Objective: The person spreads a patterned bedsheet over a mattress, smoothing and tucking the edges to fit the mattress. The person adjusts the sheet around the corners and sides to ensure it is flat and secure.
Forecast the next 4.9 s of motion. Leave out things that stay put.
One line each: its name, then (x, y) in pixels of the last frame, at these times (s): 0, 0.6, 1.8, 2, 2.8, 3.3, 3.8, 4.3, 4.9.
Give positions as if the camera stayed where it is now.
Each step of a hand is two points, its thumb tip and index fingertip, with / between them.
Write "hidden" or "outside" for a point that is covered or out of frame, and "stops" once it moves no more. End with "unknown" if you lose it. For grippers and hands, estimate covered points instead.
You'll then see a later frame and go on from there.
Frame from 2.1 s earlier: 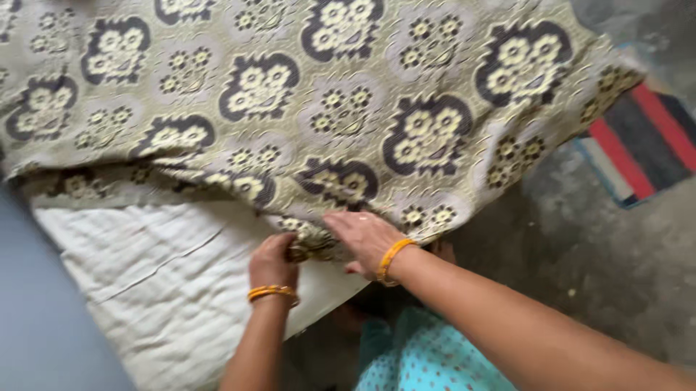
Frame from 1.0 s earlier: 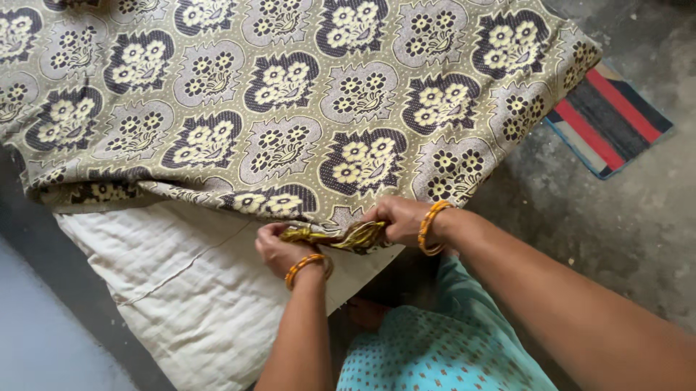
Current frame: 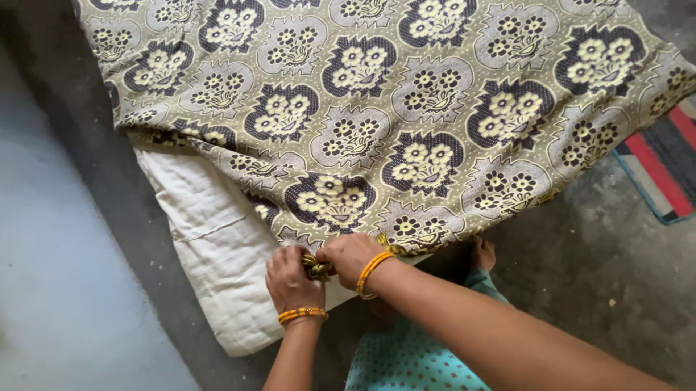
floral patterned bedsheet: (375, 109) (366, 107) (338, 114) (322, 118) (262, 181) (282, 170) (308, 157) (304, 159) (279, 179)
left hand: (310, 272)/(304, 254) (235, 243)/(231, 238) (249, 290)/(234, 278) (228, 303)/(213, 294) (252, 308)/(248, 306) (267, 307)/(278, 301) (222, 287)/(247, 285) (155, 319)/(156, 329) (193, 356)/(165, 344)
right hand: (335, 267)/(323, 263) (361, 275)/(343, 261) (290, 268)/(268, 242) (269, 266)/(256, 240) (210, 314)/(196, 302) (243, 267)/(246, 257) (241, 312)/(236, 282) (198, 314)/(190, 304) (215, 340)/(212, 322)

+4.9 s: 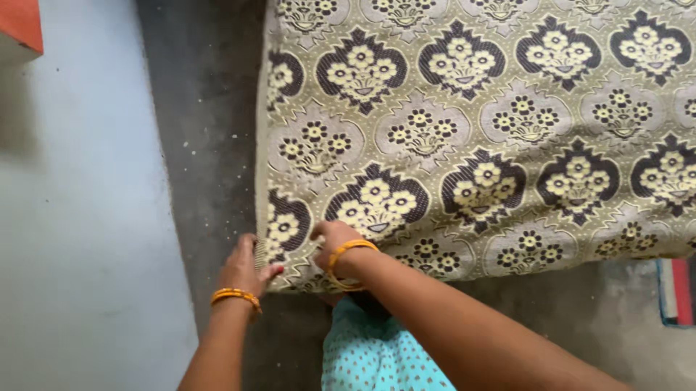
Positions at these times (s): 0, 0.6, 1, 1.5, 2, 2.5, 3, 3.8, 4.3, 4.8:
floral patterned bedsheet: (468, 130) (442, 140) (432, 164) (480, 124) (504, 77) stops
left hand: (281, 264)/(255, 239) (273, 270)/(271, 266) (272, 277)/(266, 273) (284, 231)/(275, 183) (315, 132)/(315, 64) (238, 81)/(230, 7) outside outside outside outside
right hand: (319, 259)/(316, 239) (344, 291)/(339, 283) (364, 312)/(365, 299) (368, 259)/(353, 229) (401, 137)/(379, 77) (335, 86)/(319, 31) outside outside outside outside

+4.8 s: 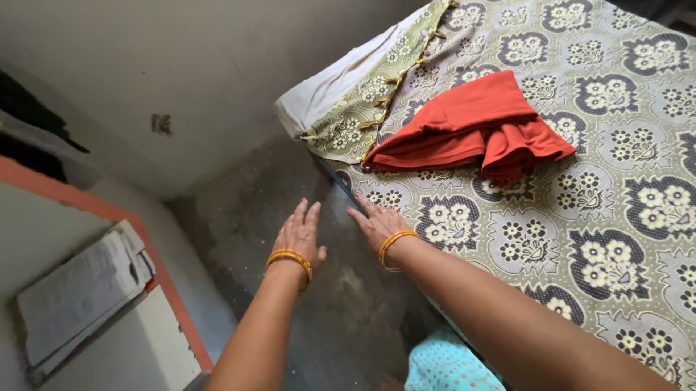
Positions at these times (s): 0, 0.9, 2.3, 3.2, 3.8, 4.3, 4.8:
floral patterned bedsheet: (549, 195) (549, 195) (399, 114) (367, 108) (360, 120) (364, 136) (360, 122)
left hand: (325, 248)/(314, 202) (282, 137)/(281, 104) (318, 109)/(332, 94) (262, 87)/(270, 97) (256, 98)/(259, 92) (288, 112)/(293, 126) (284, 96)/(288, 101)
right hand: (371, 241)/(348, 206) (315, 134)/(303, 106) (346, 143)/(355, 150) (256, 77)/(262, 80) (283, 133)/(285, 136) (307, 144)/(300, 150) (307, 122)/(306, 133)

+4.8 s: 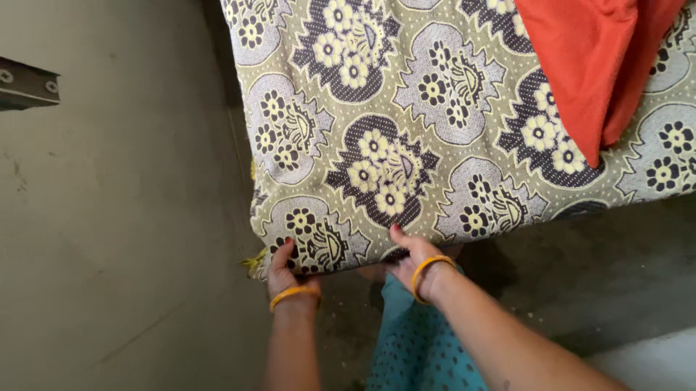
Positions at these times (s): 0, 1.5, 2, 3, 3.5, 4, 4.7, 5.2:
floral patterned bedsheet: (430, 125) (504, 117) outside outside outside outside outside outside
left hand: (291, 245)/(290, 237) (606, 179)/(601, 163) outside outside outside outside outside outside
right hand: (392, 225)/(383, 228) (646, 167)/(629, 182) outside outside outside outside outside outside

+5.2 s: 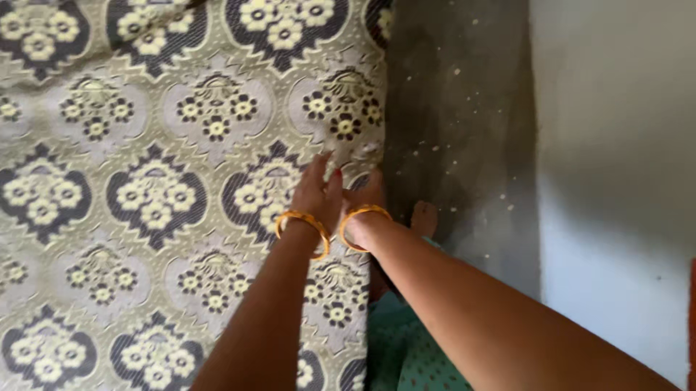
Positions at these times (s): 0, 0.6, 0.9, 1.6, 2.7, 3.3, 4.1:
floral patterned bedsheet: (190, 185) (247, 99) (249, 85) (236, 63) outside outside outside
left hand: (336, 171)/(328, 151) (361, 105)/(346, 109) (347, 84)/(343, 102) (318, 44)/(319, 63) outside outside outside
right hand: (324, 184)/(361, 172) (332, 125)/(369, 125) (350, 88)/(411, 51) (347, 44)/(346, 24) outside outside outside

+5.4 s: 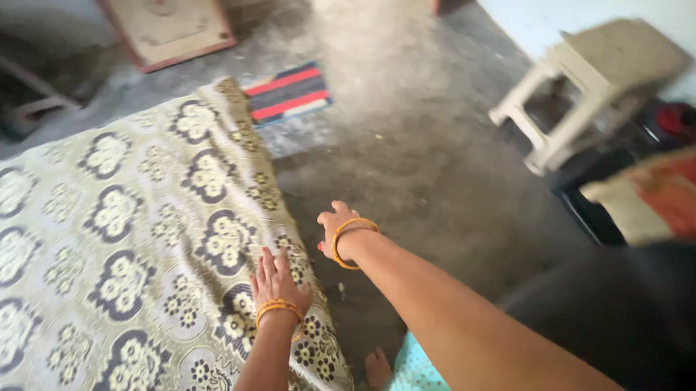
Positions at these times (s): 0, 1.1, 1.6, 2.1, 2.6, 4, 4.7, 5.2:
floral patterned bedsheet: (147, 255) (200, 324) (198, 313) (204, 318) (212, 336) (169, 274) (172, 213) (172, 224)
left hand: (308, 281)/(279, 244) (327, 302)/(306, 307) (320, 311)/(319, 311) (336, 297)/(338, 299) (319, 385)/(324, 370) (296, 256)/(297, 260) (302, 221)/(288, 244) (289, 187)/(288, 192)
right hand: (321, 246)/(322, 217) (302, 274)/(299, 277) (301, 273)/(302, 271) (322, 273)/(321, 270) (289, 289)/(293, 297) (286, 194)/(294, 197) (293, 174)/(298, 170) (267, 148)/(274, 148)

